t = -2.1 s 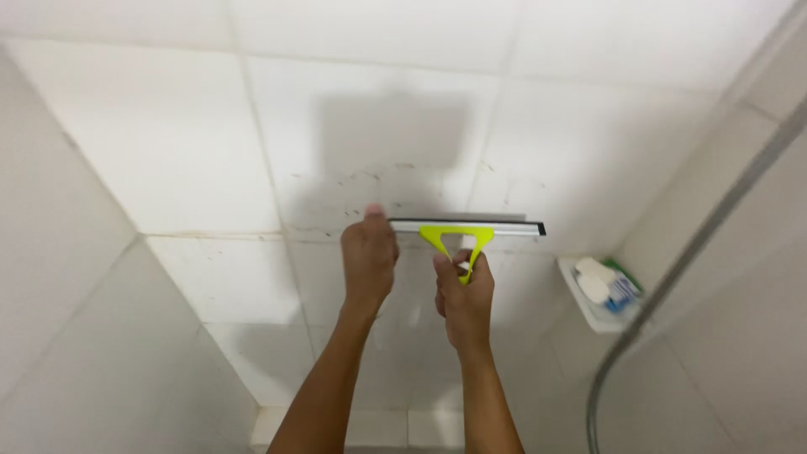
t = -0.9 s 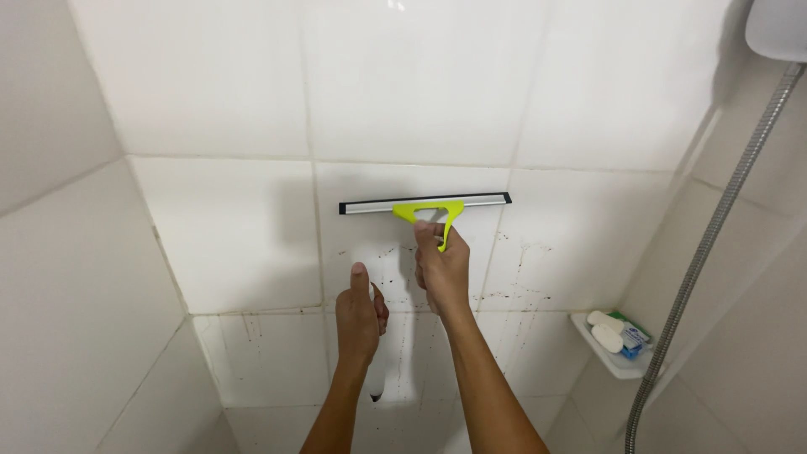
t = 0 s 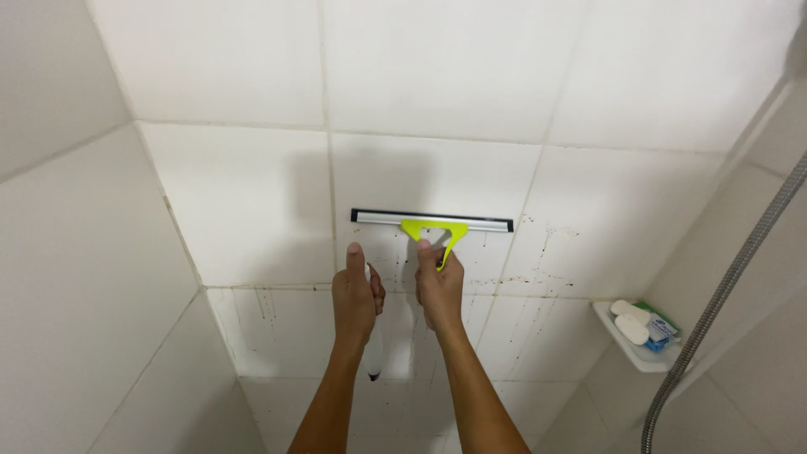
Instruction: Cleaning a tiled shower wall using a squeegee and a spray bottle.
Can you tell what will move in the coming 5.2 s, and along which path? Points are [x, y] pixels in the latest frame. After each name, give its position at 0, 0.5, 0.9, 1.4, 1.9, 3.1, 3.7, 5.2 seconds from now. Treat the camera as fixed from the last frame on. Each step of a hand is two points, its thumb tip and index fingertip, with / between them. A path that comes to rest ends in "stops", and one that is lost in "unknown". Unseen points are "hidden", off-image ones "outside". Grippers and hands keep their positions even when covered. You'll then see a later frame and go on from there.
lime green squeegee: [434, 226] [429, 265] [436, 262] [420, 221] [428, 281] [441, 274] [436, 299] [532, 345]
white spray bottle with black tip: [375, 343] [372, 348] [365, 357] [359, 366] [362, 368] [379, 382] [396, 397] hidden
left hand: [350, 245]/[369, 292] [348, 249]/[367, 297] [345, 257]/[362, 306] [340, 261]/[356, 310] [346, 264]/[360, 315] [364, 280]/[381, 330] [393, 293]/[404, 340] [559, 254]/[544, 307]
right hand: [424, 241]/[423, 262] [420, 279]/[420, 301] [429, 273]/[430, 293] [413, 230]/[415, 251] [419, 292]/[420, 314] [437, 288]/[440, 314] [434, 312]/[439, 338] [513, 354]/[513, 369]

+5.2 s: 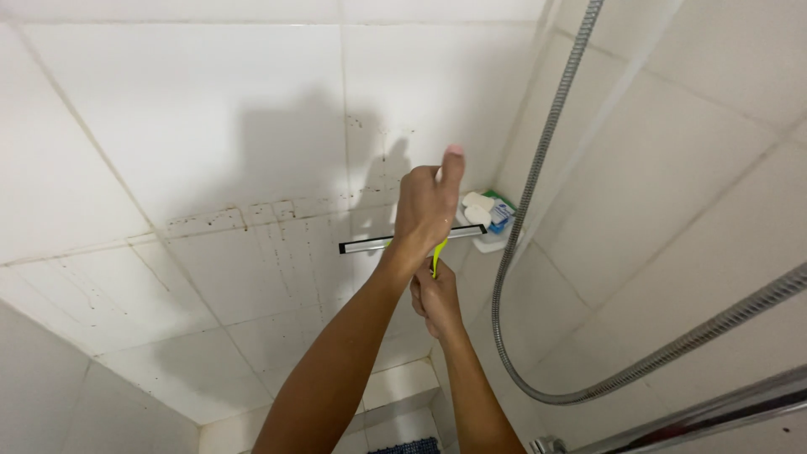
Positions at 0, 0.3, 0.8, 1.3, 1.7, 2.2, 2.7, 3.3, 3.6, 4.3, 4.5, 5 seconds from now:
lime green squeegee: [435, 248] [450, 253] [416, 204] [436, 98] [421, 139] [416, 187] [455, 113] [434, 180] [432, 179] [407, 209] [402, 214] [403, 243]
white spray bottle with black tip: hidden hidden [365, 274] [353, 267] [355, 273] [360, 275] [365, 273] [363, 281] [359, 282] [349, 291] [349, 295] [345, 313]
left hand: [456, 150]/[444, 209] [495, 157]/[469, 212] [371, 153]/[371, 212] [351, 151]/[349, 206] [352, 157]/[354, 214] [358, 159]/[360, 214] [373, 155]/[366, 211] [363, 168]/[362, 220] [360, 168]/[356, 219] [345, 177]/[346, 230] [345, 182]/[346, 234] [353, 200]/[350, 255]
right hand: [418, 259]/[418, 273] [427, 263]/[428, 272] [414, 218]/[418, 236] [438, 103]/[436, 133] [422, 149]/[420, 180] [415, 196]/[416, 226] [484, 119]/[458, 151] [454, 187]/[435, 219] [454, 185]/[436, 216] [424, 217]/[400, 247] [418, 221]/[398, 253] [424, 252]/[404, 280]

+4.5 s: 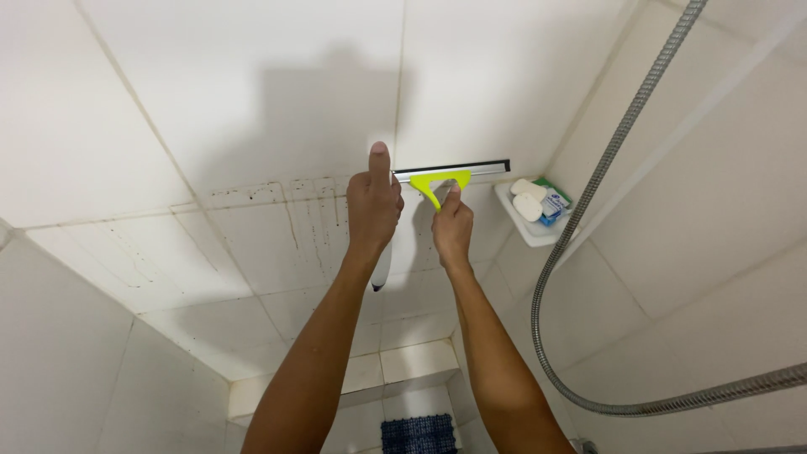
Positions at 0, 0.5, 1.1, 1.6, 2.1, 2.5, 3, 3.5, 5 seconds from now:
lime green squeegee: [440, 178] [441, 209] [451, 245] [394, 234] [374, 235] [379, 233] [413, 222] [362, 165] [358, 209]
white spray bottle with black tip: [383, 262] [379, 280] [325, 286] [278, 291] [231, 320] [283, 329] [306, 320] [330, 312] [321, 325]
left hand: [378, 145]/[380, 200] [386, 165]/[384, 221] [434, 212]/[427, 262] [205, 209]/[248, 254] [148, 247]/[193, 286] [245, 244]/[273, 280] [357, 229]/[374, 274] [294, 230]/[321, 274] [284, 239]/[310, 284]
right hand: [457, 186]/[435, 219] [462, 219]/[440, 247] [452, 255]/[434, 280] [418, 238]/[404, 271] [396, 243]/[381, 275] [404, 240]/[388, 273] [437, 233]/[415, 264] [383, 176]/[361, 211] [371, 220]/[356, 246]

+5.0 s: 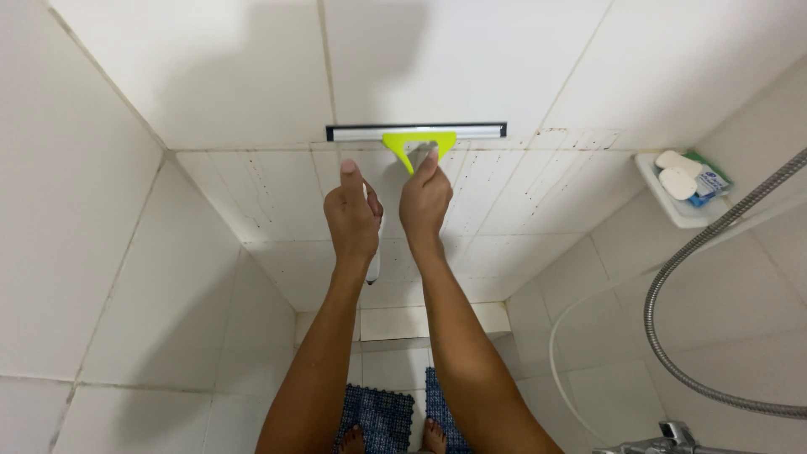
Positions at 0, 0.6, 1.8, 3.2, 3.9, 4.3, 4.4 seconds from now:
lime green squeegee: [419, 137] [424, 151] [439, 173] [519, 163] [510, 162] [460, 147] [449, 138]
white spray bottle with black tip: [376, 257] [374, 264] [395, 280] [475, 266] [454, 274] [396, 282] [389, 283]
left hand: [345, 164]/[366, 214] [347, 166]/[364, 217] [384, 175]/[396, 227] [479, 161]/[476, 215] [454, 165]/[450, 218] [379, 177]/[389, 229] [367, 178]/[379, 230]
right hand: [432, 152]/[411, 178] [443, 163]/[416, 195] [456, 184]/[428, 217] [538, 176]/[502, 209] [531, 173]/[503, 204] [482, 163]/[456, 197] [471, 155]/[447, 191]

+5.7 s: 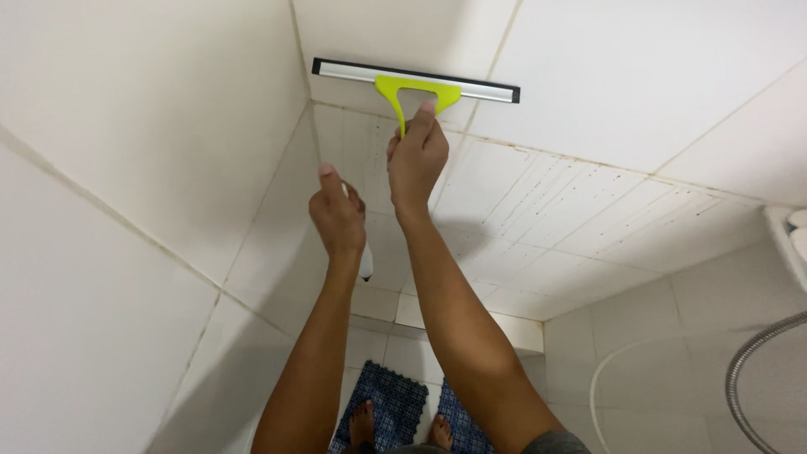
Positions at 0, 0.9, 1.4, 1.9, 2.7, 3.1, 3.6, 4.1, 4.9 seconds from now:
lime green squeegee: [417, 86] [401, 167] [422, 124] [395, 159] [399, 146] [398, 179] [427, 185] [488, 241] [548, 283]
white spray bottle with black tip: [366, 256] [365, 253] [370, 252] [365, 260] [362, 266] [361, 271] [370, 280] [434, 302] hidden
left hand: [323, 165]/[347, 206] [339, 151]/[356, 200] [339, 159]/[363, 207] [332, 168]/[356, 210] [329, 174]/[353, 218] [330, 183]/[351, 224] [348, 188]/[365, 232] [455, 199]/[449, 248] [556, 239]/[535, 281]
right hand: [431, 103]/[401, 137] [409, 177]/[385, 201] [431, 140]/[402, 166] [403, 171]/[381, 188] [405, 161]/[385, 183] [403, 190]/[388, 207] [438, 200]/[416, 221] [504, 253]/[477, 273] [545, 291]/[517, 307]

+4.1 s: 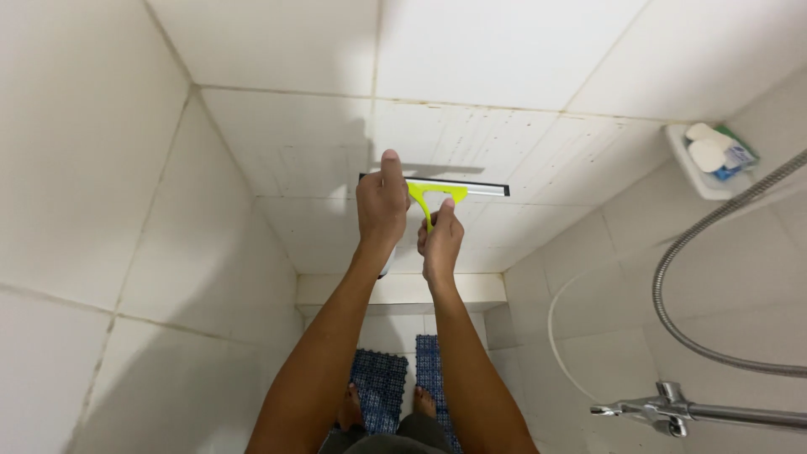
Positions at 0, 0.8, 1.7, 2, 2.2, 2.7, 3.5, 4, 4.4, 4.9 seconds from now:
lime green squeegee: [436, 190] [500, 223] [415, 116] [423, 104] [431, 112] [428, 150] [422, 181] [466, 135] [479, 129] [460, 167]
white spray bottle with black tip: [387, 262] hidden [383, 244] [380, 248] [380, 247] [373, 259] [377, 262] [401, 260] [402, 265] [404, 270]
left hand: [390, 154]/[394, 205] [498, 179]/[484, 224] [367, 146]/[379, 191] [363, 149]/[375, 194] [361, 149]/[373, 194] [357, 164]/[368, 209] [362, 166]/[370, 211] [403, 162]/[404, 207] [406, 170]/[402, 212] [406, 174]/[407, 219]
right hand: [453, 201]/[430, 225] [499, 231]/[474, 251] [439, 129]/[408, 162] [446, 120]/[415, 156] [449, 126]/[418, 158] [440, 161]/[417, 187] [435, 192]/[411, 213] [488, 152]/[459, 182] [499, 144]/[465, 176] [476, 178]/[450, 204]

